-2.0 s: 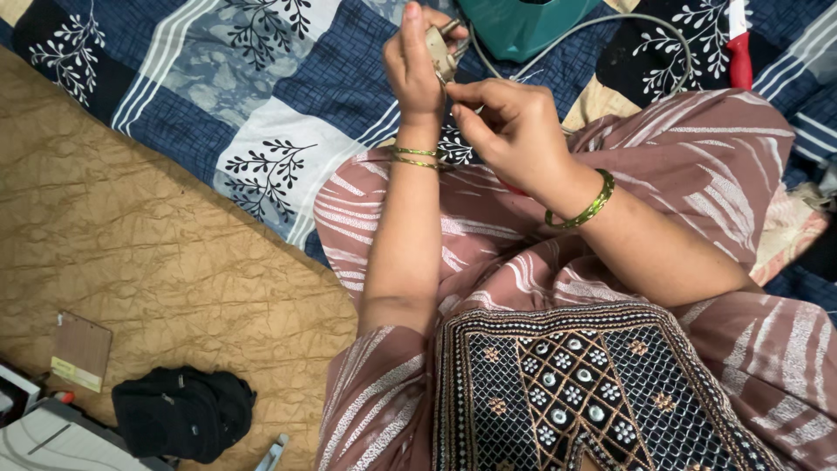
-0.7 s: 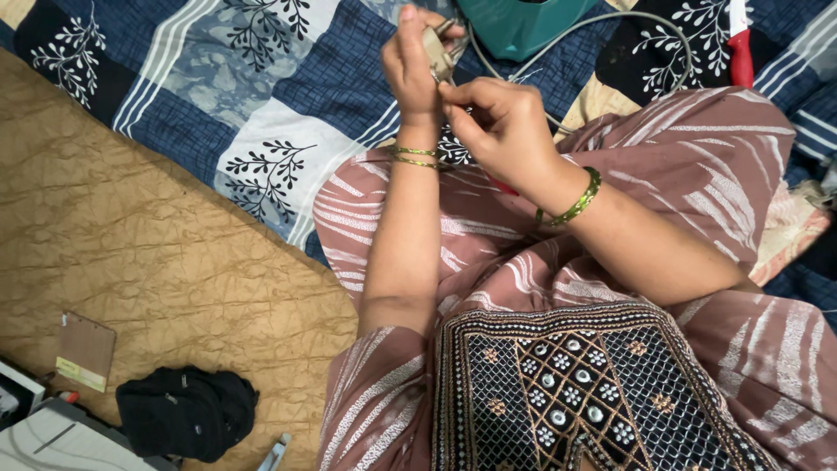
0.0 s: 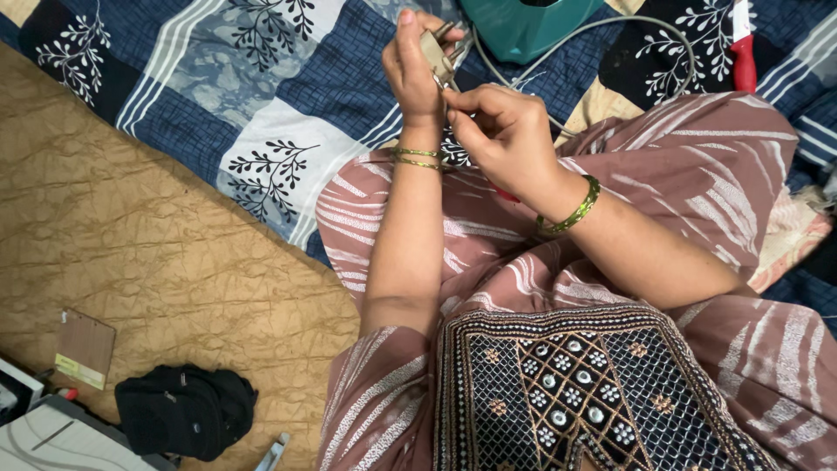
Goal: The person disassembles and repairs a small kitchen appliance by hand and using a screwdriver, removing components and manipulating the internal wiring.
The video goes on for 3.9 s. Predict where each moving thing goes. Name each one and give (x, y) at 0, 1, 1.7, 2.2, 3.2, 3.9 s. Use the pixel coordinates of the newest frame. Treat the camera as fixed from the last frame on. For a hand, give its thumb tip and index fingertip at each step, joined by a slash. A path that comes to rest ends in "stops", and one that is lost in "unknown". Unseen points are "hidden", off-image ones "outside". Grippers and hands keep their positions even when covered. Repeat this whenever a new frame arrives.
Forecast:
small red-handled screwdriver: (501, 187) (448, 77) (449, 76) (447, 81) (577, 119) (569, 108)
left hand: (400, 16)/(448, 36) (408, 23)/(443, 23) (404, 25)/(431, 41) (406, 27)/(435, 44) (403, 30)/(423, 39) (431, 36)/(454, 45)
right hand: (454, 114)/(450, 100) (456, 107)/(450, 90) (458, 91)/(454, 73) (457, 93)/(453, 76) (480, 90)/(474, 72) (433, 110)/(475, 70)

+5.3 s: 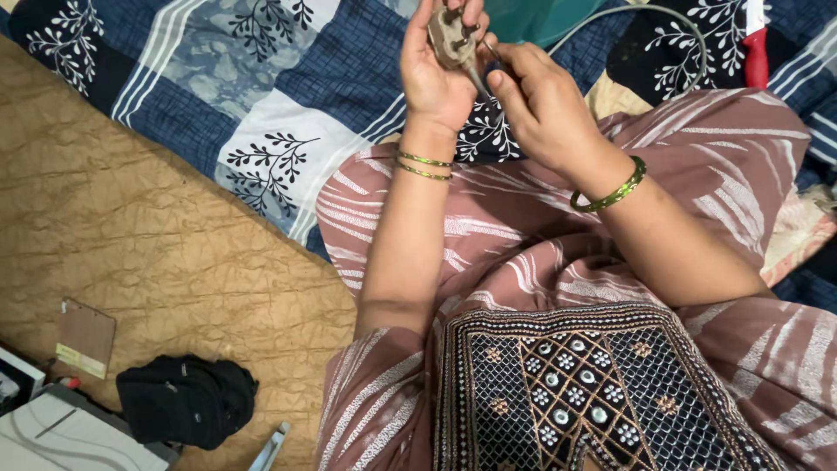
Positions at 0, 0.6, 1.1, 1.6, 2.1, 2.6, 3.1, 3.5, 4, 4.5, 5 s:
beige three-pin plug with grey cord: (451, 37) (463, 23) (452, 35) (449, 42) (433, 33) (447, 40) (453, 45) (449, 28) (440, 37) stops
small red-handled screwdriver: (493, 55) (489, 60) hidden hidden hidden hidden hidden hidden (457, 67) (454, 61) (453, 61)
left hand: outside/(452, 10) (432, 4)/outside (409, 5)/(457, 9) (415, 6)/(455, 27) (403, 7)/(440, 12) (449, 10)/(465, 23) (433, 9)/(467, 27) (416, 0)/(440, 6) (420, 0)/(423, 9) (415, 4)/(424, 7) (416, 9)/outside
right hand: (497, 76)/(492, 54) (486, 74)/(488, 54) (475, 94)/(469, 75) (474, 101)/(469, 85) (470, 95)/(459, 79) (467, 81)/(461, 57) (475, 93)/(465, 73) (493, 112)/(484, 93) (468, 86)/(461, 58) (466, 77)/(460, 50) (471, 78)/(460, 46)

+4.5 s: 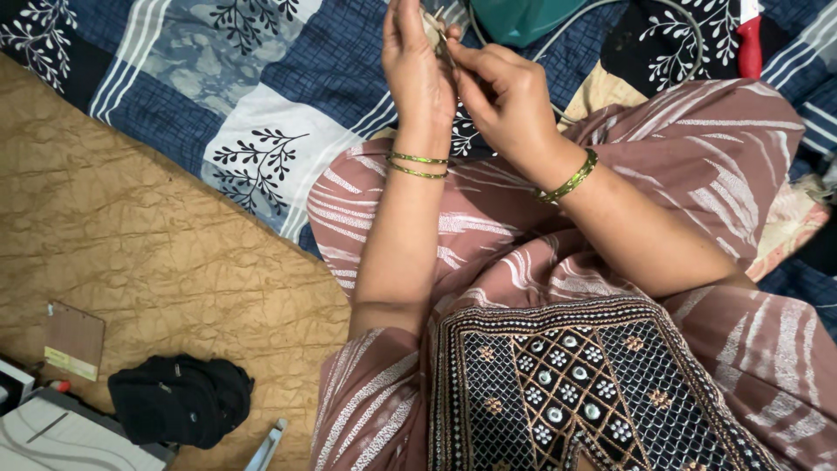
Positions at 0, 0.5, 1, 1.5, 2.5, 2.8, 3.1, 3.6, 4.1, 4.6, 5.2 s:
beige three-pin plug with grey cord: (434, 31) (434, 33) (428, 32) (428, 34) (430, 37) (431, 38) (431, 37) (432, 39) (426, 27) (453, 30) (466, 40)
small red-handled screwdriver: (447, 55) (446, 54) (446, 54) (444, 52) (443, 55) (444, 55) (444, 53) (442, 48) (461, 52) (539, 35) (635, 15)
left hand: outside (409, 1)/outside outside outside/(419, 3) outside outside outside outside outside outside/(457, 1) outside/(480, 9)
right hand: (460, 71)/(453, 43) (465, 72)/(454, 40) (463, 77)/(454, 49) (461, 82)/(450, 51) (461, 85)/(449, 56) (462, 88)/(451, 58) (461, 86)/(451, 54) (462, 86)/(450, 57) (475, 76)/(471, 46) (462, 65)/(506, 43) (482, 64)/(542, 51)

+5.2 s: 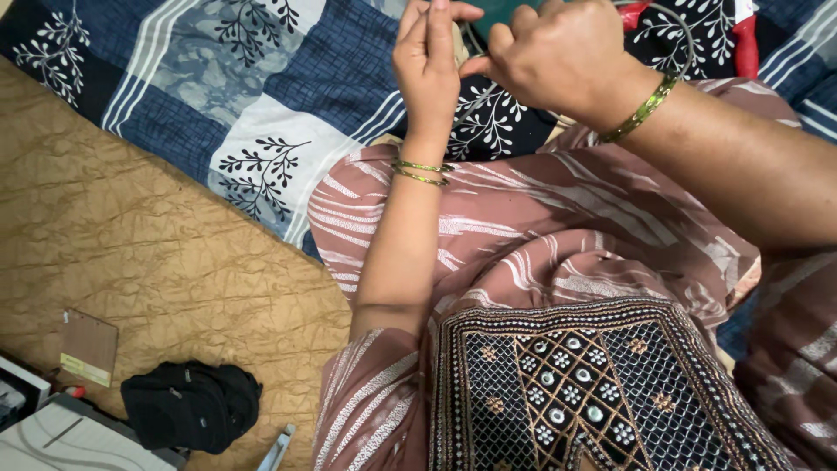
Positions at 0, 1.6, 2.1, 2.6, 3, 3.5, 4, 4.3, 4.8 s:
beige three-pin plug with grey cord: (458, 44) (512, 19) (502, 48) (471, 51) (483, 54) (465, 41) (461, 22) (470, 20) (464, 27)
small red-handled screwdriver: (624, 16) (574, 92) stops
beige cloth rag: hidden hidden (691, 13) (521, 70) (512, 101) (481, 67) (472, 57) (490, 39) (485, 54)
left hand: (438, 4)/(471, 15) (494, 7)/outside (463, 3)/(516, 5) (441, 30)/(475, 32) (461, 31)/(485, 13) (426, 21)/(459, 19) (423, 10)/(459, 4) (439, 7)/outside (425, 10)/(460, 1)

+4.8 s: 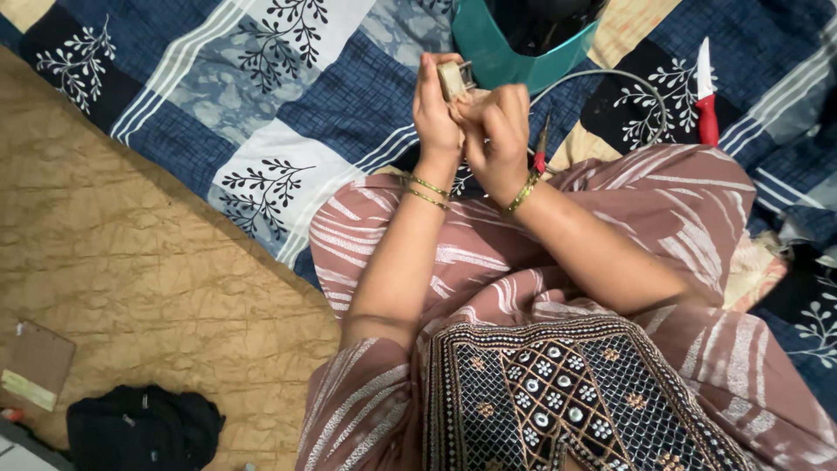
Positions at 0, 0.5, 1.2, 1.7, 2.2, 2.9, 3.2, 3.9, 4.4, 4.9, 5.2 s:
beige three-pin plug with grey cord: (452, 81) (447, 76) (448, 86) (439, 81) (451, 91) (465, 87) (489, 96) (463, 91) (475, 103) (460, 83) (433, 78)
beige cloth rag: (471, 102) (462, 79) (457, 82) (480, 128) (464, 81) (482, 134) (489, 154) (480, 127) (485, 132) (482, 125) (497, 100)
left hand: (420, 63)/(450, 60) (422, 59)/(446, 56) (430, 70)/(444, 53) (413, 55)/(446, 58) (441, 60)/(450, 69) (456, 56)/(462, 76) (478, 63)/(488, 76) (444, 58)/(457, 72) (465, 69)/(476, 88) (441, 45)/(461, 70) (408, 37)/(435, 60)
right hand: (461, 112)/(466, 106) (458, 88)/(467, 86) (458, 83)/(459, 73) (490, 113)/(490, 104) (467, 102)/(464, 71) (473, 128)/(472, 106) (494, 124)/(499, 124) (480, 113)/(484, 89) (487, 123)/(492, 109) (488, 99)/(492, 103) (515, 84)/(508, 72)

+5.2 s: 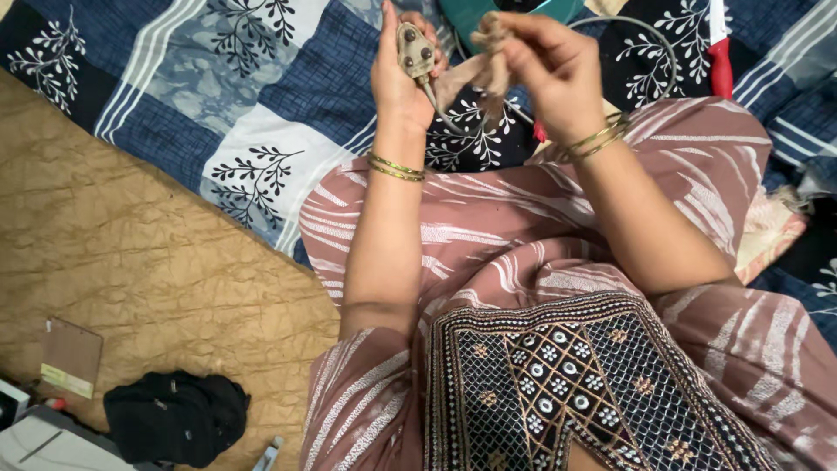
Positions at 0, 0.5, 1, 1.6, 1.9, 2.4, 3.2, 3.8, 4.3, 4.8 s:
beige three-pin plug with grey cord: (415, 51) (402, 41) (410, 50) (404, 48) (418, 38) (423, 61) (436, 68) (455, 57) (439, 68) (432, 55)
beige cloth rag: (481, 71) (414, 44) (418, 65) (402, 52) (419, 53) (479, 101) (449, 75) (491, 105) (450, 79) (448, 60)
left hand: (383, 7)/(415, 30) (374, 24)/(411, 32) (376, 29)/(405, 34) (362, 27)/(405, 31) (379, 21)/(410, 18) (393, 16)/(416, 36) (440, 34)/(444, 53) (412, 18)/(459, 32) (405, 23)/(439, 28) (406, 34)/(435, 41)
right hand: (498, 51)/(491, 38) (425, 91)/(414, 45) (426, 83)/(419, 66) (414, 90)/(393, 49) (427, 75)/(415, 51) (480, 70)/(476, 51) (469, 107)/(447, 85) (469, 83)/(489, 75) (458, 96)/(410, 34) (445, 86)/(439, 71)

